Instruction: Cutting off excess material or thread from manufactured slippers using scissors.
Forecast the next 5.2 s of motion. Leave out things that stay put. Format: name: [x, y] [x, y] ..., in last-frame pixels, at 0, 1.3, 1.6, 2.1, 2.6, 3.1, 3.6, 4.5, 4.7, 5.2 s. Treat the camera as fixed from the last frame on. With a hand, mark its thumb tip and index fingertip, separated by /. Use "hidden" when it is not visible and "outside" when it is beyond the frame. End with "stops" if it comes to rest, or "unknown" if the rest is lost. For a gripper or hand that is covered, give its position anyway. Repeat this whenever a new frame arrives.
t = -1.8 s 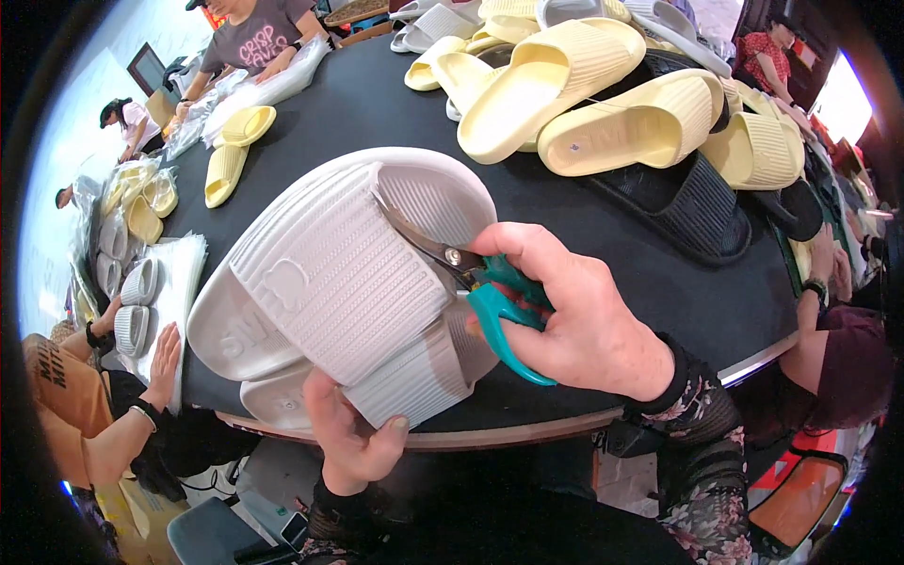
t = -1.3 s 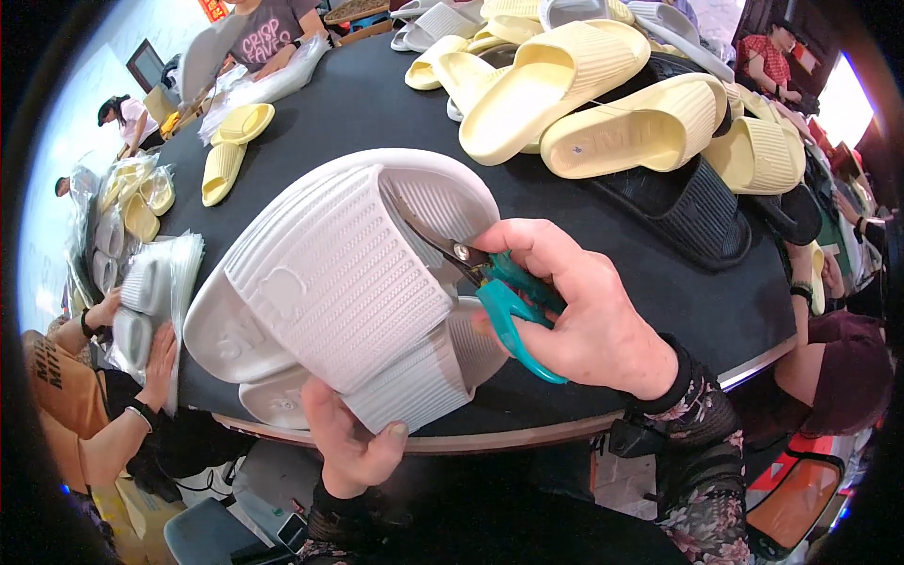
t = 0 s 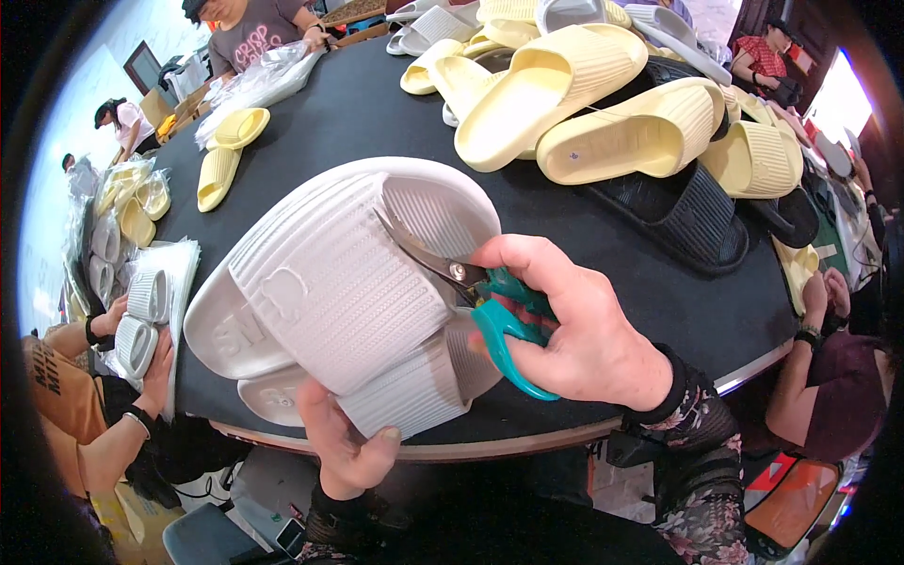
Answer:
teal-handled scissors: [483, 290] [477, 308] [476, 312] [499, 294] [513, 318] [510, 325] [513, 327] [512, 316] stops
pair of light gray slippers: [347, 299] [355, 301] [364, 304] [373, 300] stops
left hand: [388, 434]/[322, 355] [365, 387]/[319, 310] [367, 358]/[335, 290] [359, 364]/[332, 291] [364, 376]/[331, 301] stops
right hand: [487, 331]/[485, 258] [486, 333]/[479, 277] [487, 332]/[477, 283] [514, 314]/[509, 270] [531, 335]/[519, 296] [528, 343]/[518, 307] [529, 349]/[515, 314] [528, 334]/[516, 301] stops

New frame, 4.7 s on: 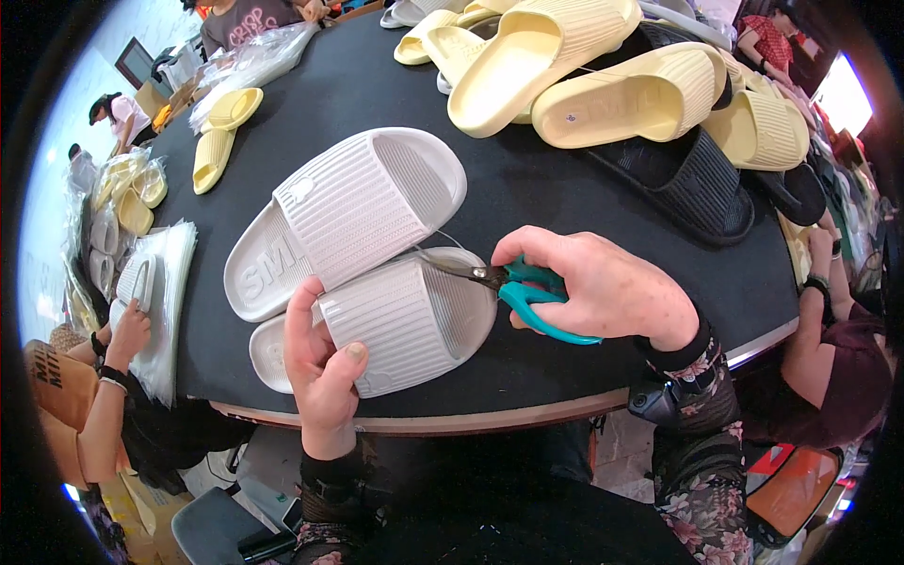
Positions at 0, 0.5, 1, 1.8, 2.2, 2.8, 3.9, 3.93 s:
teal-handled scissors: [508, 282] [507, 281] [527, 212] [534, 232] [525, 223] [509, 232] [523, 272] [519, 260]
pair of light gray slippers: [359, 266] [359, 265] [358, 266] [359, 274] [355, 272] [430, 219] [700, 198] [700, 198]
left hand: [354, 345]/[321, 270] [352, 343]/[319, 271] [353, 351]/[316, 273] [360, 340]/[331, 270] [366, 333]/[341, 268] [329, 318]/[342, 265] [600, 168]/[607, 152] [559, 148]/[567, 135]
right hand: [523, 302]/[510, 265] [522, 301]/[511, 265] [529, 237]/[535, 197] [538, 253]/[540, 224] [521, 248]/[529, 214] [512, 255]/[519, 224] [515, 253]/[509, 217] [515, 257]/[512, 220]

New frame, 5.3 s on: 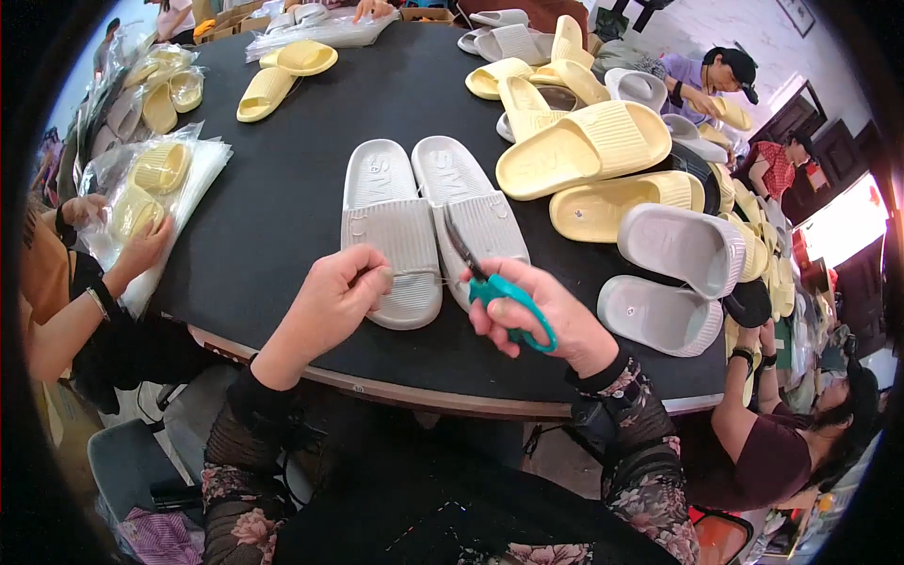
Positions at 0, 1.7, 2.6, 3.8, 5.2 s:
teal-handled scissors: [487, 287] [460, 307] [493, 318] [516, 270] [508, 271]
pair of light gray slippers: [428, 229] [428, 229] [428, 229] [428, 229] [380, 204]
left hand: [387, 271]/[384, 281] [308, 332]/[303, 351] [214, 387]/[216, 392] [331, 223]/[332, 204] [377, 214]/[380, 172]
right hand: [487, 306]/[466, 278] [454, 321]/[441, 313] [482, 337]/[464, 308] [511, 280]/[497, 258] [500, 291]/[496, 258]

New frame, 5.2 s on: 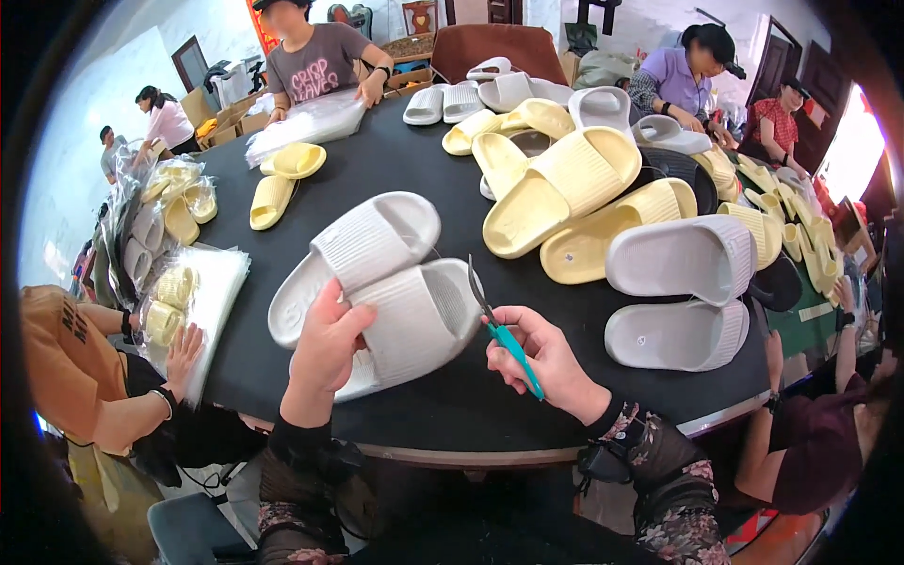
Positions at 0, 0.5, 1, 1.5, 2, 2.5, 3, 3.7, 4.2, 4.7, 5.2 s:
teal-handled scissors: [499, 332] [481, 352] [481, 351] [481, 347] [488, 338] [502, 321] [512, 315] [523, 291] [522, 284] stops
pair of light gray slippers: [376, 294] [361, 293] [372, 302] [382, 309] [385, 314] [394, 303] [398, 301] [399, 312] stops
left hand: [371, 305]/[370, 266] [359, 323]/[340, 278] [380, 340]/[355, 290] [397, 353]/[377, 304] [408, 370]/[389, 317] [423, 378]/[411, 324] [420, 386]/[412, 334] [417, 374]/[394, 317] [433, 376]/[412, 322] [440, 383]/[420, 333] [439, 384]/[422, 337]
right hand: [492, 353]/[487, 321] [478, 373]/[480, 335] [480, 372]/[480, 334] [483, 367]/[483, 331] [487, 357]/[492, 318] [498, 342]/[507, 304] [506, 338]/[516, 292] [526, 318]/[539, 272] [528, 317]/[543, 263] stops

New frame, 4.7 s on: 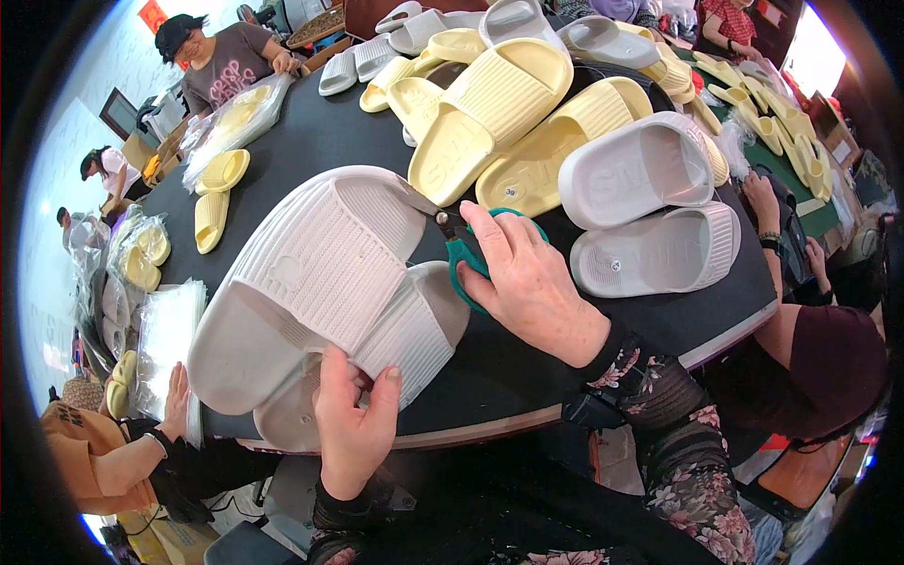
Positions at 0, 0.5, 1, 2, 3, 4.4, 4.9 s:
teal-handled scissors: [455, 234] [454, 235] [456, 233] [459, 229] [458, 250] [434, 299] [434, 300]
left hand: [388, 370]/[355, 321] [389, 371]/[357, 325] [386, 370]/[349, 320] [389, 374]/[358, 329] [390, 376]/[365, 337] [362, 370]/[329, 319] [334, 370]/[299, 319]
right hand: [467, 270]/[473, 206] [471, 268]/[473, 205] [477, 266]/[473, 205] [473, 263]/[477, 203] [461, 281]/[455, 224] [451, 321]/[436, 275] [450, 325]/[435, 278]

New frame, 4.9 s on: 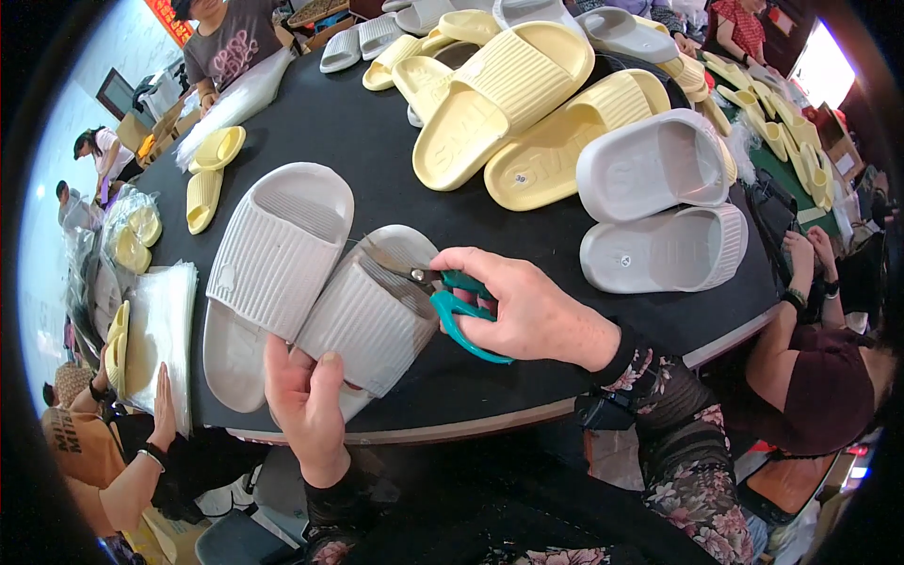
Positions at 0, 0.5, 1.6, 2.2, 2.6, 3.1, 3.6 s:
teal-handled scissors: [439, 288] [438, 301] [491, 238] [473, 234] [506, 305] [492, 299] [466, 265]
pair of light gray slippers: [318, 295] [314, 297] [324, 293] [313, 262] [458, 129] [620, 37] [623, 49]
left hand: [331, 361]/[294, 305] [330, 357]/[289, 305] [353, 354]/[331, 305] [300, 336]/[272, 262] [403, 182]/[388, 90] [685, 69]/[671, 33] [591, 106]/[593, 64]
right hand: [456, 315]/[441, 265] [454, 324]/[438, 277] [466, 282]/[480, 205] [463, 246]/[465, 215] [467, 257]/[464, 221] [457, 280]/[452, 264] [458, 274]/[453, 244]

